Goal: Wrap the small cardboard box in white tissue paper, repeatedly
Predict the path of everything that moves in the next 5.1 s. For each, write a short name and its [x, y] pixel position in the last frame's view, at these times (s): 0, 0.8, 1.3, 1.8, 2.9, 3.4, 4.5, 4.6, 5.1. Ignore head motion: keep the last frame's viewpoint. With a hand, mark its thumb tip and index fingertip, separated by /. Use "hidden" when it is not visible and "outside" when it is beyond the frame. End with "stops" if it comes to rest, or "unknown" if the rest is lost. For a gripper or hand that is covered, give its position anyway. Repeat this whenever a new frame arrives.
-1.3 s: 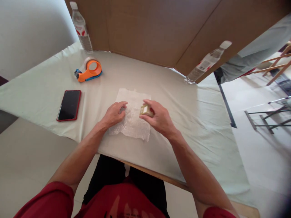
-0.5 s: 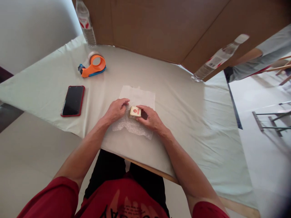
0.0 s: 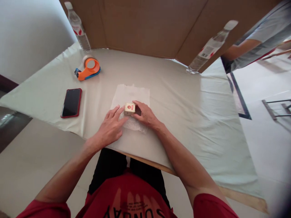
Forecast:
small cream cardboard box with red logo: [130, 109] [133, 107] [132, 109] [133, 111] [134, 114] stops
white tissue paper sheet: [130, 108] [133, 99] [134, 99] [132, 101] [131, 101] [132, 100] [138, 101] [138, 101] [140, 105]
left hand: [119, 126]/[128, 119] [129, 106]/[128, 108] [130, 108]/[128, 110] [131, 110]/[129, 111] [117, 110]/[118, 106] [119, 110]/[116, 110] [126, 111]/[134, 109] [128, 111]/[135, 112] [130, 112]/[135, 111]
right hand: [132, 114]/[130, 102] [137, 110]/[136, 102] [134, 108]/[138, 110] [135, 109]/[140, 111] [129, 115]/[128, 112] [128, 115]/[128, 113] [134, 113]/[130, 104] [139, 111]/[136, 102] [146, 112]/[152, 106]

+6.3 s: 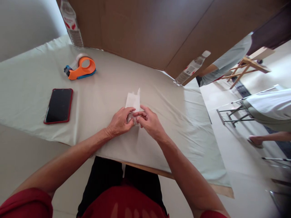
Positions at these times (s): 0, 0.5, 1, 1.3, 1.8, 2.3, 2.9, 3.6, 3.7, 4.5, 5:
white tissue paper sheet: [134, 108] [133, 106] [134, 109] [133, 108] [133, 113] [131, 120] [134, 117] [133, 114] [133, 114] [134, 116] [132, 124]
left hand: [132, 119]/[134, 111] [130, 118]/[133, 115] [131, 118]/[135, 114] [131, 118]/[137, 113] [130, 117]/[130, 103] [130, 119]/[130, 115] [134, 122]/[133, 107] [134, 122]/[131, 104] [134, 122]/[132, 104] [135, 120]/[130, 104] [135, 120]/[131, 107]
right hand: [136, 118]/[137, 105] [136, 122]/[134, 106] [135, 104]/[136, 103] [133, 103]/[135, 103] [135, 114]/[136, 114] [133, 124]/[131, 117] [139, 113]/[137, 116] [134, 117]/[133, 112] [134, 116]/[132, 113] [136, 115]/[135, 108] [134, 119]/[134, 110]

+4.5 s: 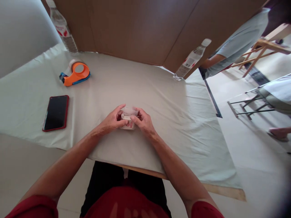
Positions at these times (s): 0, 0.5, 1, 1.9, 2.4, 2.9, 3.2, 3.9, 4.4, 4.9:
white tissue paper sheet: [129, 117] [127, 125] [128, 124] [126, 126] [125, 126] [127, 126] [127, 126] [127, 125] [127, 121] [127, 121]
left hand: [129, 121]/[125, 105] [129, 122]/[127, 108] [128, 122]/[126, 107] [128, 123]/[129, 110] [127, 122]/[129, 111] [125, 119]/[127, 110] [124, 122]/[126, 110] [125, 121]/[127, 111] [125, 124]/[126, 109] [123, 126]/[129, 109]
right hand: [130, 116]/[131, 108] [129, 120]/[129, 111] [130, 121]/[129, 111] [127, 118]/[124, 121] [127, 130]/[123, 121] [134, 126]/[134, 110] [127, 133]/[127, 115] [128, 128]/[127, 117] [131, 124]/[132, 112] [130, 119]/[128, 119]

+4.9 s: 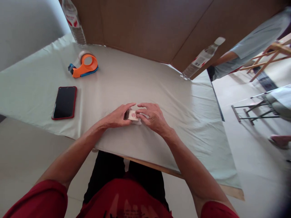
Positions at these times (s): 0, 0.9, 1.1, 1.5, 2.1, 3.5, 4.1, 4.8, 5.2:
white tissue paper sheet: [134, 116] [133, 111] [132, 112] [132, 113] [136, 105] [135, 101] [129, 107] [127, 107] [135, 111]
left hand: [129, 121]/[136, 104] [132, 114]/[131, 94] [130, 111]/[129, 100] [128, 111]/[132, 106] [125, 102]/[128, 99] [113, 97]/[113, 91] [127, 106]/[125, 114] [126, 115]/[132, 99] [132, 126]/[134, 97]
right hand: [137, 114]/[135, 114] [140, 93]/[139, 97] [140, 89]/[139, 93] [143, 95]/[144, 100] [147, 101]/[146, 104] [153, 95]/[154, 91] [150, 115]/[147, 114] [139, 110]/[134, 104] [138, 121]/[138, 107]

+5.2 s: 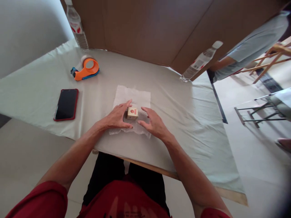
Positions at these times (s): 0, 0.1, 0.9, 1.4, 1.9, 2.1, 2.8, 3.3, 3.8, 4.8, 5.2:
small cream cardboard box with red logo: [133, 113] [132, 112] [166, 109] [166, 109] [153, 106] [135, 109] stops
white tissue paper sheet: [132, 111] [132, 111] [132, 111] [132, 111] [132, 111] [132, 111] [132, 111] [132, 111] [140, 118] [143, 100] [142, 100]
left hand: [131, 127]/[133, 99] [131, 127]/[132, 99] [131, 127]/[133, 103] [130, 123]/[131, 102] [129, 125]/[131, 102] [129, 125]/[130, 100] [128, 122]/[130, 102] [122, 129]/[124, 120] [124, 119]/[125, 119] [132, 108]/[128, 109] [133, 108]/[129, 110]
right hand: [137, 122]/[137, 108] [133, 120]/[132, 107] [150, 111]/[153, 101] [157, 107]/[161, 98] [148, 110]/[151, 97] [133, 115]/[129, 103] [133, 116]/[130, 106] [132, 116]/[130, 106] unknown

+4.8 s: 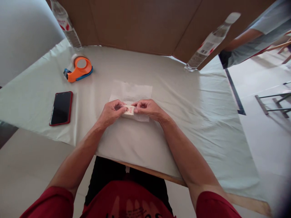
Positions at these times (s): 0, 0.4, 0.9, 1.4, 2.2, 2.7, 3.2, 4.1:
small cream cardboard box with red logo: [129, 110] [129, 111] [129, 112] [128, 114] [120, 114] hidden hidden hidden
white tissue paper sheet: [131, 101] [129, 101] [128, 104] [123, 107] [121, 110] [125, 113] [133, 113] [132, 109]
left hand: [127, 108]/[124, 110] [128, 109]/[124, 110] [127, 109]/[124, 110] [127, 110]/[125, 107] [110, 111]/[108, 108] [116, 111]/[111, 110] [124, 111]/[126, 109] [128, 113]/[130, 113]
right hand: [134, 111]/[139, 110] [134, 111]/[140, 111] [134, 111]/[140, 111] [132, 108]/[130, 111] [125, 114]/[124, 114] [122, 114]/[123, 113] [130, 113]/[125, 104] [139, 111]/[149, 100]

